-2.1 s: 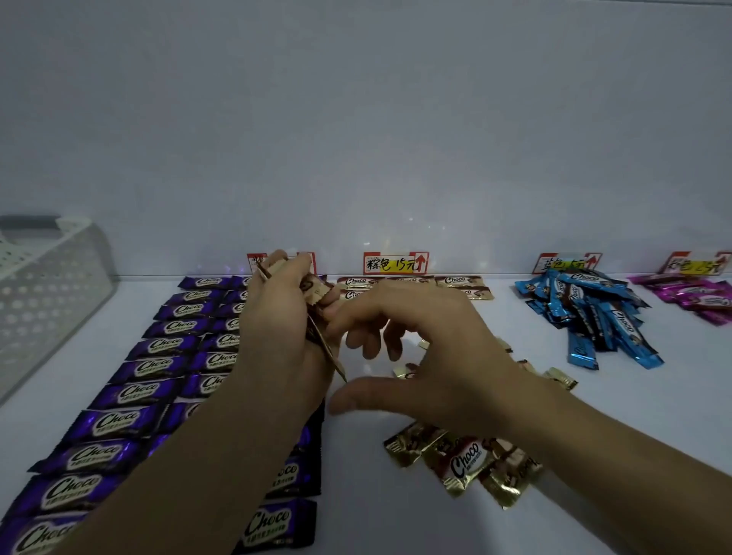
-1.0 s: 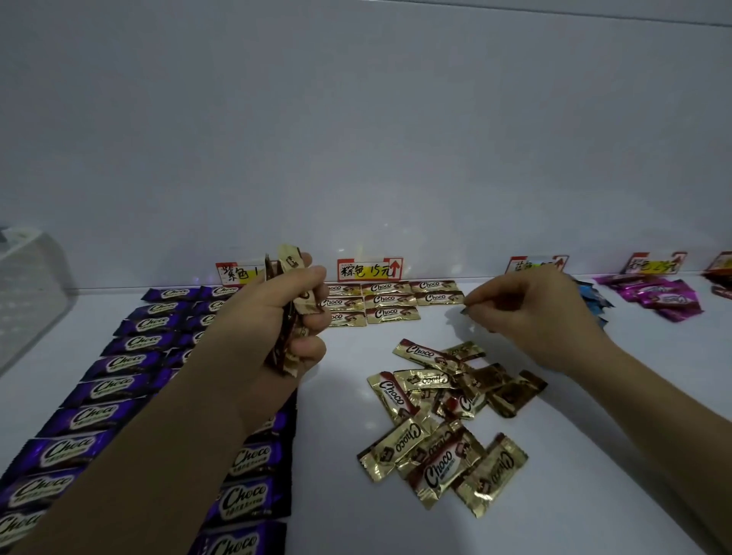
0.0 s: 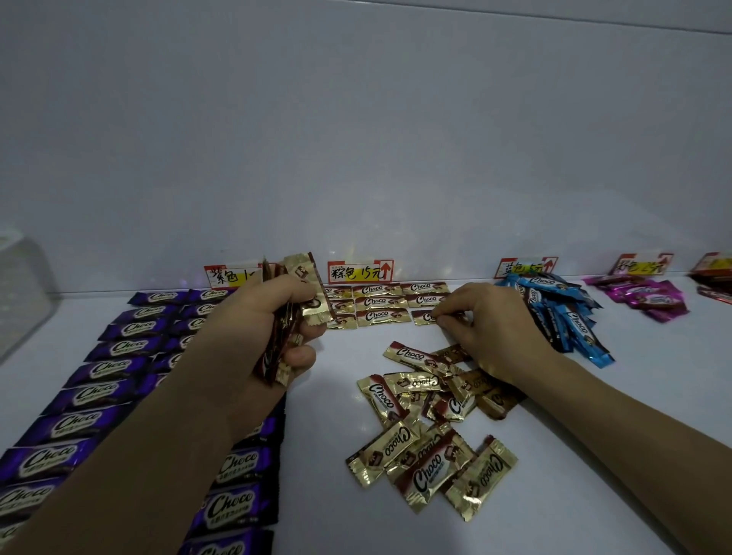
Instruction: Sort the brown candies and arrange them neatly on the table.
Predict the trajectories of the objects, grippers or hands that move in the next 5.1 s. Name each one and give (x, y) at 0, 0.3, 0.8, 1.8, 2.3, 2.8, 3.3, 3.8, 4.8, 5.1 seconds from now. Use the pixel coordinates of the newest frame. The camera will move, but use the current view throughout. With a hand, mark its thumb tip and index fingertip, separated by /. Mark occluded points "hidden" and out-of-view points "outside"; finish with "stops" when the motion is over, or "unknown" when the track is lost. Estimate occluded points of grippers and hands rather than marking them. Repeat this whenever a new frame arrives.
bunch of brown-gold candies: (284, 318) (292, 309) (313, 291) (193, 269) (252, 296) (275, 309) (253, 299) (246, 282) (246, 271) (250, 273)
brown-gold Choco candy: (308, 286) (338, 285) (380, 310) (320, 341) (330, 339) stops
brown-gold Choco candy: hidden hidden hidden (204, 276) (271, 310) (341, 304) (366, 323) (383, 337) (411, 350) (388, 346)
left hand: (317, 298)/(315, 286) (341, 295)/(337, 275) (373, 321)/(356, 265) (219, 243)/(241, 239) (294, 278)/(311, 293) (314, 280)/(329, 291) (287, 264)/(304, 271) (287, 251)/(302, 296) (287, 256)/(291, 258) (294, 257)/(299, 260)
right hand: (440, 312)/(428, 307) (439, 312)/(426, 306) (385, 304)/(369, 264) (330, 339)/(327, 344) (333, 280)/(326, 273) (365, 300)/(343, 261) (399, 361)/(397, 355) (393, 337)/(382, 331) (415, 348)/(393, 342) (387, 340)/(385, 332)

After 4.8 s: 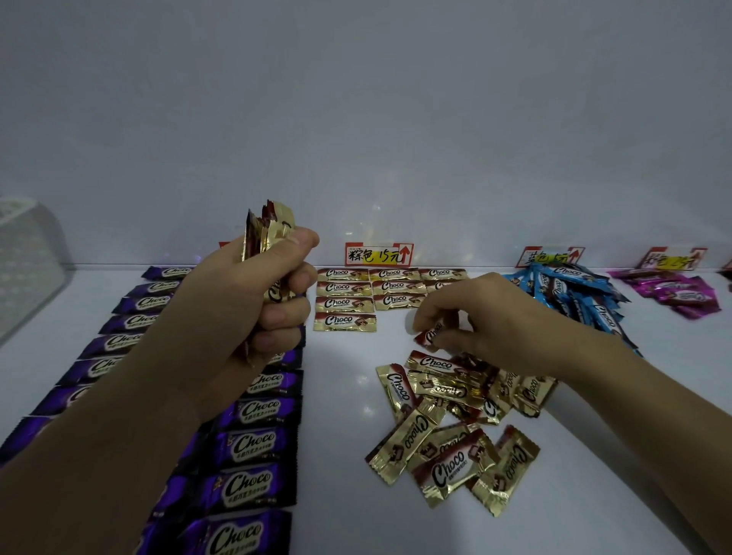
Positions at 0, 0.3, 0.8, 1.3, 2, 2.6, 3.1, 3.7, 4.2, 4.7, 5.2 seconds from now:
bunch of brown-gold candies: (269, 246) (273, 249) (274, 260) (279, 269) (350, 299) (327, 297) (322, 293) (314, 286) (245, 264) (245, 265) (291, 271)
brown-gold Choco candy: (430, 336) (408, 332) (399, 320) (396, 320) (402, 319) stops
brown-gold Choco candy: hidden hidden hidden hidden (375, 335) (484, 309) (460, 317) (463, 317) stops
brown-gold Choco candy: hidden hidden hidden hidden hidden (332, 329) (345, 324) (362, 317) (342, 354) (336, 345) (355, 339)
left hand: (313, 231)/(315, 234) (320, 233)/(324, 237) (316, 231)/(328, 245) (310, 243)/(333, 253) (381, 300)/(403, 288) (358, 295)/(362, 313) unknown
right hand: (435, 335)/(413, 328) (407, 325)/(405, 318) (409, 323)/(401, 318) (393, 316)/(382, 314) (381, 322)/(387, 267) (501, 295)/(488, 294) (470, 318)/(457, 312) (411, 305)/(398, 269) (357, 344)/(342, 339) (344, 345)/(336, 344) (370, 263)/(361, 254)

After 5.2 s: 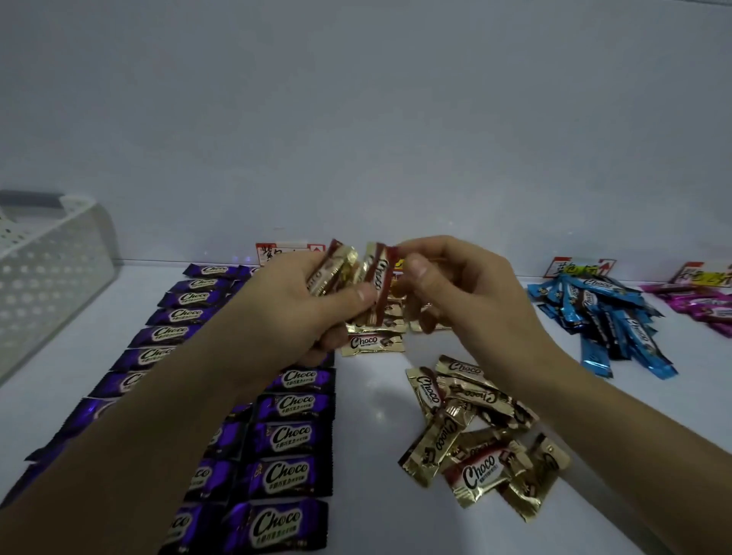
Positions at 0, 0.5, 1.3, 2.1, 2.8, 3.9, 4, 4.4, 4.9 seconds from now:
bunch of brown-gold candies: (333, 272) (358, 293) (374, 328) (379, 306) (381, 302) (368, 303) (371, 304) (374, 292) (305, 251)
brown-gold Choco candy: (379, 280) (451, 322) (433, 341) (451, 344) stops
brown-gold Choco candy: hidden (371, 294) hidden (490, 309) (499, 341) (494, 338) stops
brown-gold Choco candy: hidden hidden hidden hidden hidden (393, 304) (398, 306) (447, 323) (446, 322)
left hand: (368, 291)/(362, 301) (363, 287)/(388, 297) (377, 338)/(385, 311) (424, 303)/(403, 338) (391, 320)/(427, 312) (400, 310)/(408, 297) (414, 315)/(413, 300) (444, 334)/(435, 301) (343, 228)/(333, 271)
right hand: (409, 267)/(398, 259) (453, 320)/(430, 305) (442, 343)/(430, 336) (493, 309)/(489, 283) (498, 343)/(494, 323) (516, 321)/(490, 314) (517, 324)/(489, 318) (436, 310)/(419, 291) (470, 299)/(450, 296)

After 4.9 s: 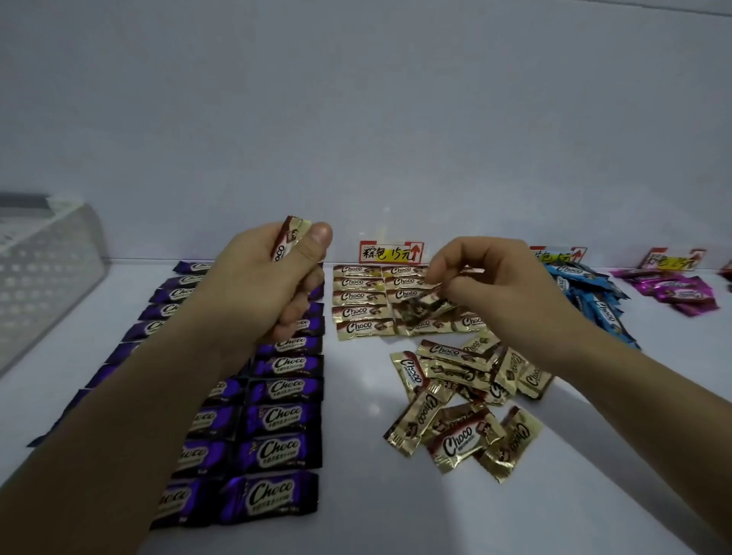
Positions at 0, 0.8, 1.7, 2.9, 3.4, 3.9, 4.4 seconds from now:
bunch of brown-gold candies: (289, 243) (300, 268) (305, 256) (401, 394) (363, 325) (365, 327) (354, 329)
brown-gold Choco candy: (423, 306) (398, 329) (355, 347) (403, 347) stops
brown-gold Choco candy: hidden hidden hidden (429, 345) (434, 343) (457, 321) (438, 329)
left hand: (325, 220)/(317, 261) (320, 243)/(341, 254) (326, 237)/(339, 251) (419, 407)/(431, 378) (400, 342)/(381, 290) (403, 332)/(379, 304) (372, 337)/(372, 316)
right hand: (447, 284)/(427, 282) (399, 336)/(393, 299) (373, 350)/(362, 345) (428, 355)/(418, 337) (431, 350)/(416, 319) (464, 311)/(450, 294) (449, 332)/(442, 316)

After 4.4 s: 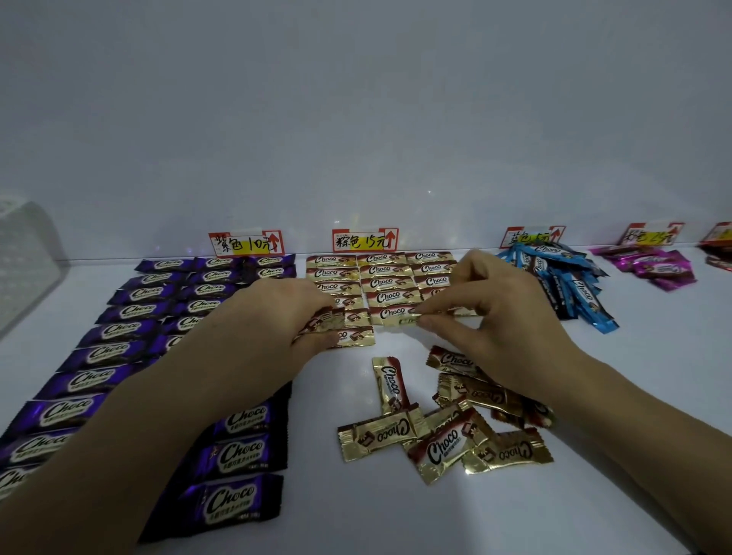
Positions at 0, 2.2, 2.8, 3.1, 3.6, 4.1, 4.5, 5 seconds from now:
brown-gold Choco candy: (457, 362) (457, 362) (457, 362) (457, 362) (461, 369) (465, 375) (507, 338) (459, 350)
brown-gold Choco candy: (381, 434) (381, 434) (400, 434) (402, 423) hidden hidden hidden hidden
brown-gold Choco candy: (390, 383) (395, 389) (399, 406) hidden hidden hidden hidden hidden
brown-gold Choco candy: (448, 445) (448, 445) (448, 445) (461, 435) (421, 321) hidden hidden hidden
handful of brown-gold candies: hidden hidden hidden hidden (395, 312) (335, 332) (360, 316) (421, 279)
left hand: (341, 329)/(343, 307) (376, 363)/(407, 363) (414, 467)/(430, 378) (396, 431)/(402, 396) (435, 313)/(426, 334) (360, 302)/(383, 303) (418, 286)/(414, 300) (432, 242)/(449, 270)
right hand: (422, 319)/(415, 303) (468, 312)/(475, 308) (471, 363)/(440, 350) (466, 447)/(449, 416) (429, 350)/(443, 338) (476, 398)/(459, 359) (501, 311)/(503, 341) (445, 324)/(444, 346)

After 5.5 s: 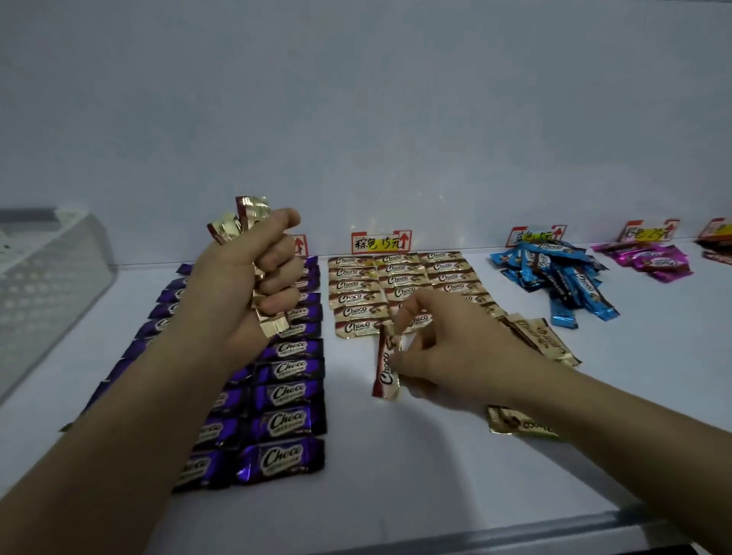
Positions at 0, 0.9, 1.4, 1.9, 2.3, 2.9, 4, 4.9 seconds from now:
brown-gold Choco candy: (388, 362) (358, 349) (366, 345) (366, 345) (366, 345) (366, 345) (366, 345) hidden
brown-gold Choco candy: hidden hidden hidden (443, 303) (458, 295) (431, 343) (457, 345) (457, 345)
handful of brown-gold candies: (252, 257) (265, 279) (322, 296) (312, 299) (325, 284) (320, 277) (391, 303) (410, 312)
brown-gold Choco candy: (520, 422) (520, 422) (520, 422) (520, 422) (520, 422) (520, 422) hidden (537, 449)
small heap of brown-gold candies: (538, 341) (538, 341) (538, 341) (538, 341) (538, 341) (538, 341) (557, 397) (544, 405)
left hand: (291, 216)/(300, 219) (289, 242)/(303, 234) (332, 250)/(337, 254) (334, 286)/(341, 270) (353, 272)/(372, 283) (349, 278)/(365, 272) (422, 319)/(408, 307) (441, 330)/(428, 317)
right hand: (392, 357)/(395, 331) (363, 348)/(361, 348) (357, 310)/(355, 305) (459, 297)/(445, 288) (452, 301)/(433, 293) (441, 346)/(431, 339) (516, 408)/(497, 380) (521, 416)/(493, 365)

